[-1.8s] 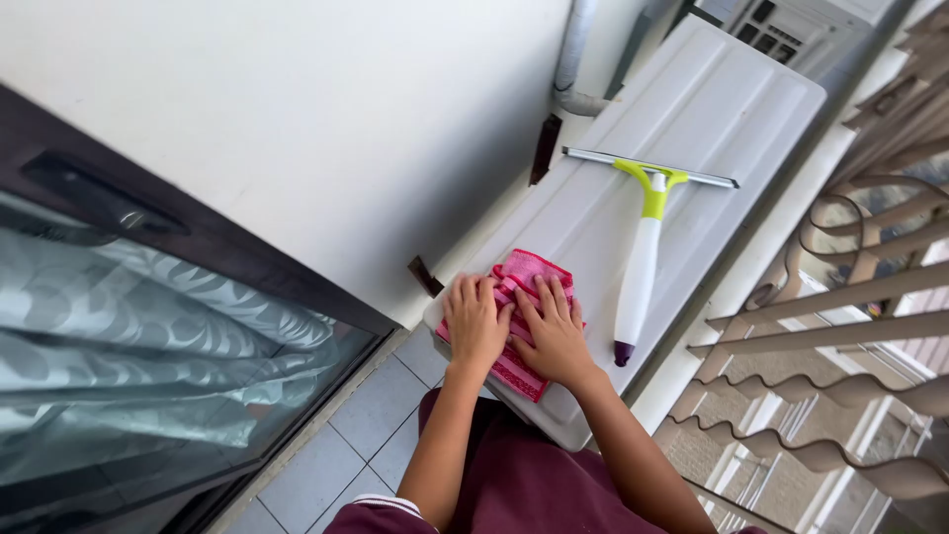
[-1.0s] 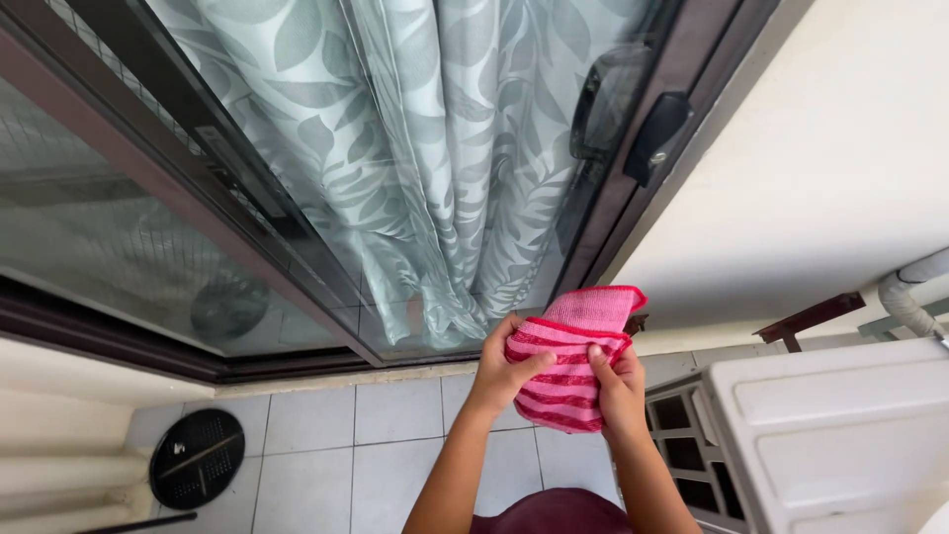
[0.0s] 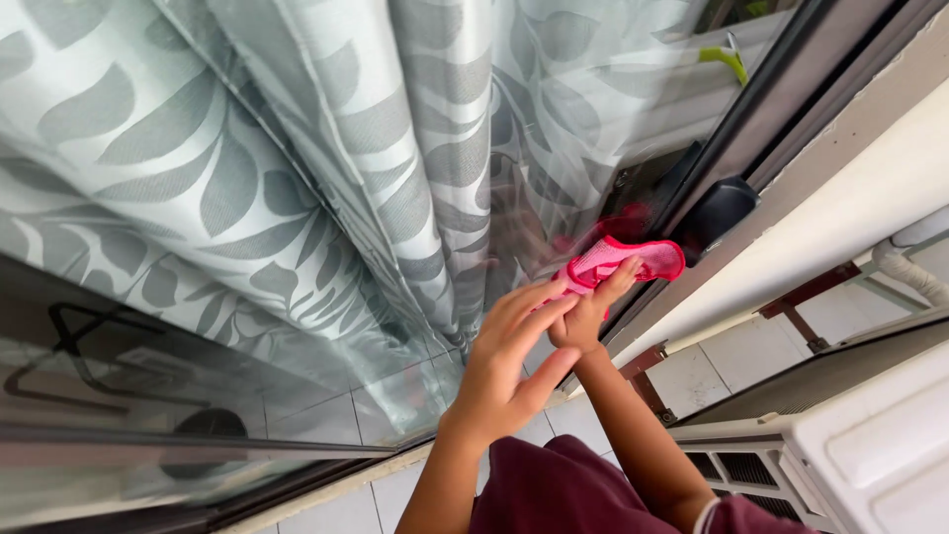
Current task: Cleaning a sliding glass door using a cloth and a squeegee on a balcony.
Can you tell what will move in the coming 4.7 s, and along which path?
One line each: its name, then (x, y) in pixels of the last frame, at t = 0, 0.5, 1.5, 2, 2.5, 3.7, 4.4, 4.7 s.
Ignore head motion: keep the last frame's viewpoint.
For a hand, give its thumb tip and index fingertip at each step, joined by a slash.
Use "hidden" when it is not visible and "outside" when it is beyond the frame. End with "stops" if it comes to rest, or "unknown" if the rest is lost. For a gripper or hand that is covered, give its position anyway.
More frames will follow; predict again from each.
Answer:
pink and red striped cloth: (615, 264) (745, 67) (675, 113) (637, 69) (351, 315) hidden (354, 257) (697, 110)
left hand: (577, 352)/(570, 296) (548, 325)/(551, 308) (531, 360)/(536, 339) (462, 422)/(461, 403) (347, 484)/(348, 464) outside (305, 519)/(300, 496) (330, 490)/(329, 473)
right hand: (544, 292)/(578, 253) (613, 150)/(706, 75) (558, 186)/(651, 102) (574, 124)/(663, 38) (342, 353)/(307, 339) unknown

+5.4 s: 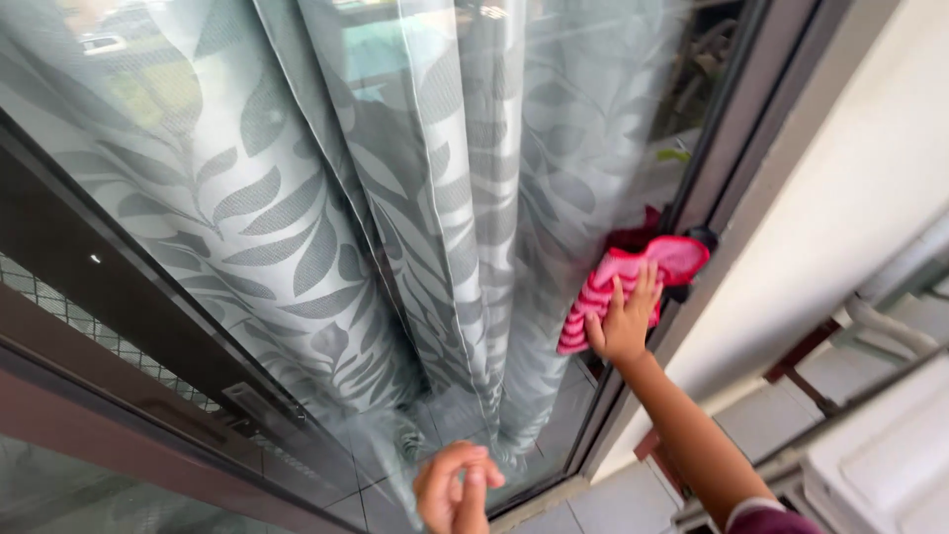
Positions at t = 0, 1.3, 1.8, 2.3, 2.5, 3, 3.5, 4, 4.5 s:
pink and red striped cloth: (630, 285) outside outside (194, 175) (163, 55) outside hidden hidden hidden
right hand: (586, 308)/(615, 270) outside outside (218, 249)/(160, 225) (196, 175)/(119, 112) (229, 116)/(126, 44) outside unknown

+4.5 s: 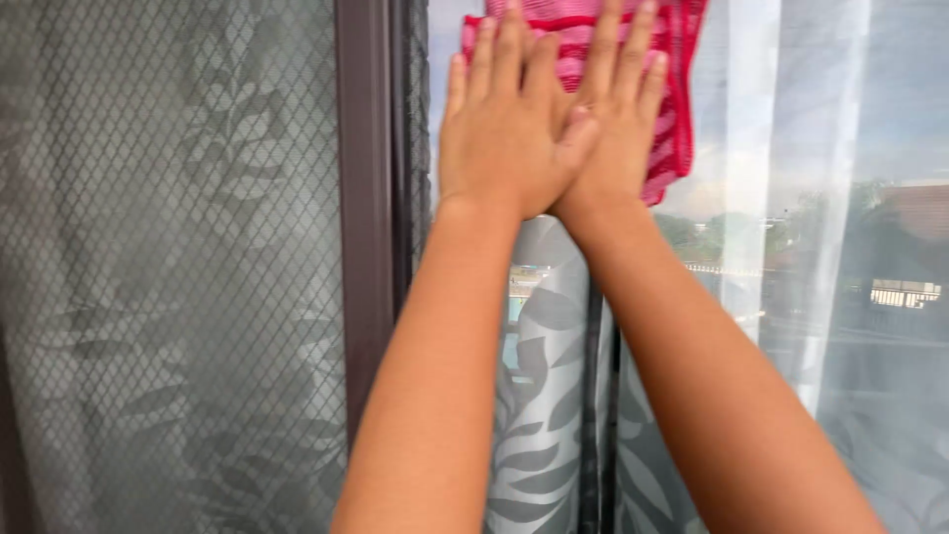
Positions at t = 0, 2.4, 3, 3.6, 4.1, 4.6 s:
pink and red striped cloth: (593, 74) hidden outside outside (532, 167) (416, 347)
left hand: (587, 111)/(546, 26) (442, 113)/(421, 79) (449, 189)/(440, 158) (454, 192)/(427, 152) (475, 173)/(442, 171) outside

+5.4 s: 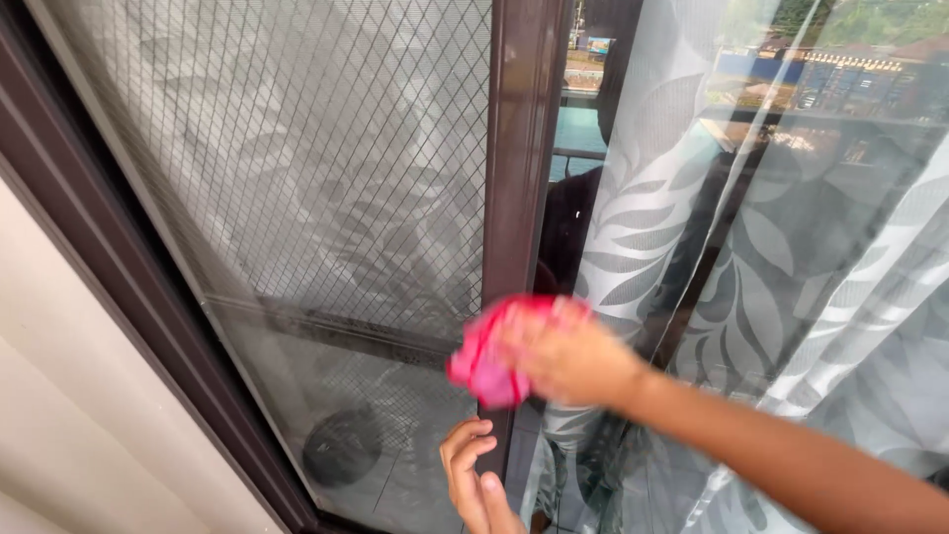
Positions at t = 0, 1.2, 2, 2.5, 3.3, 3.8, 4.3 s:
pink and red striped cloth: (512, 349) outside outside (909, 411) (920, 424) outside outside
left hand: (487, 473)/(490, 444) (568, 434)/(567, 425) (623, 479)/(624, 472) (605, 471)/(605, 465) (669, 463)/(665, 450) (869, 497)/(862, 474) (897, 497)/(891, 474)
right hand: (538, 380)/(506, 347) outside (938, 344)/outside (837, 430)/(938, 400) (846, 438)/(894, 409) outside (947, 376)/outside

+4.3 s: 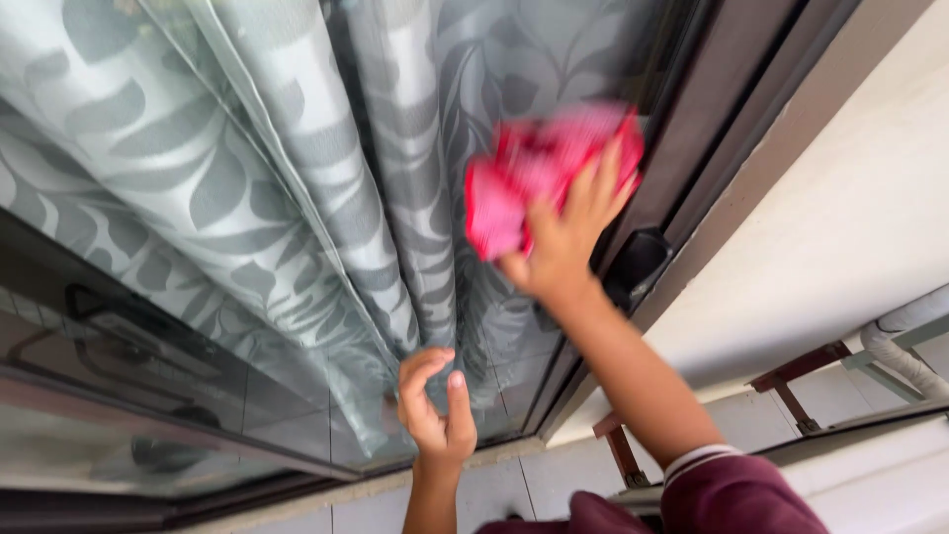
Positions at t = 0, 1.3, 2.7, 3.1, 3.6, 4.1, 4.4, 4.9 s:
pink and red striped cloth: (546, 175) (513, 229) (281, 386) (259, 339) (267, 272) (318, 444) (311, 346) (412, 363)
left hand: (455, 371)/(438, 359) (319, 486)/(307, 478) outside (126, 531)/(115, 526) (151, 419)/(139, 402) (74, 407)/(52, 395) (132, 406)/(104, 403) (214, 394)/(202, 384)
right hand: (499, 236)/(536, 168) (490, 273)/(481, 237) (311, 394)/(275, 398) (266, 367)/(247, 352) (277, 333)/(244, 313) (334, 450)/(302, 445) (286, 338)/(301, 315) (406, 383)/(416, 359)

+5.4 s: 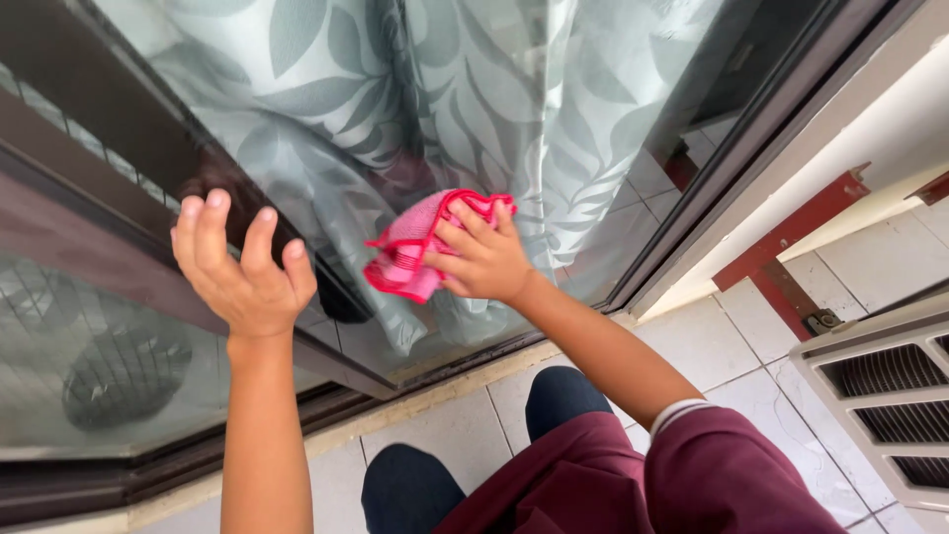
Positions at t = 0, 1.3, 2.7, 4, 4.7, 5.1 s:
pink and red striped cloth: (433, 242) outside outside (412, 269) (484, 235) (517, 302)
left hand: (294, 241)/(268, 213) (313, 199)/(285, 174) (326, 158)/(298, 134) (342, 327)/(330, 309) (397, 299)/(400, 293) (449, 293)/(446, 282)
right hand: (437, 273)/(427, 254) outside (628, 31)/outside (412, 292)/(406, 287) (465, 268)/(451, 253) (542, 307)/(528, 308)

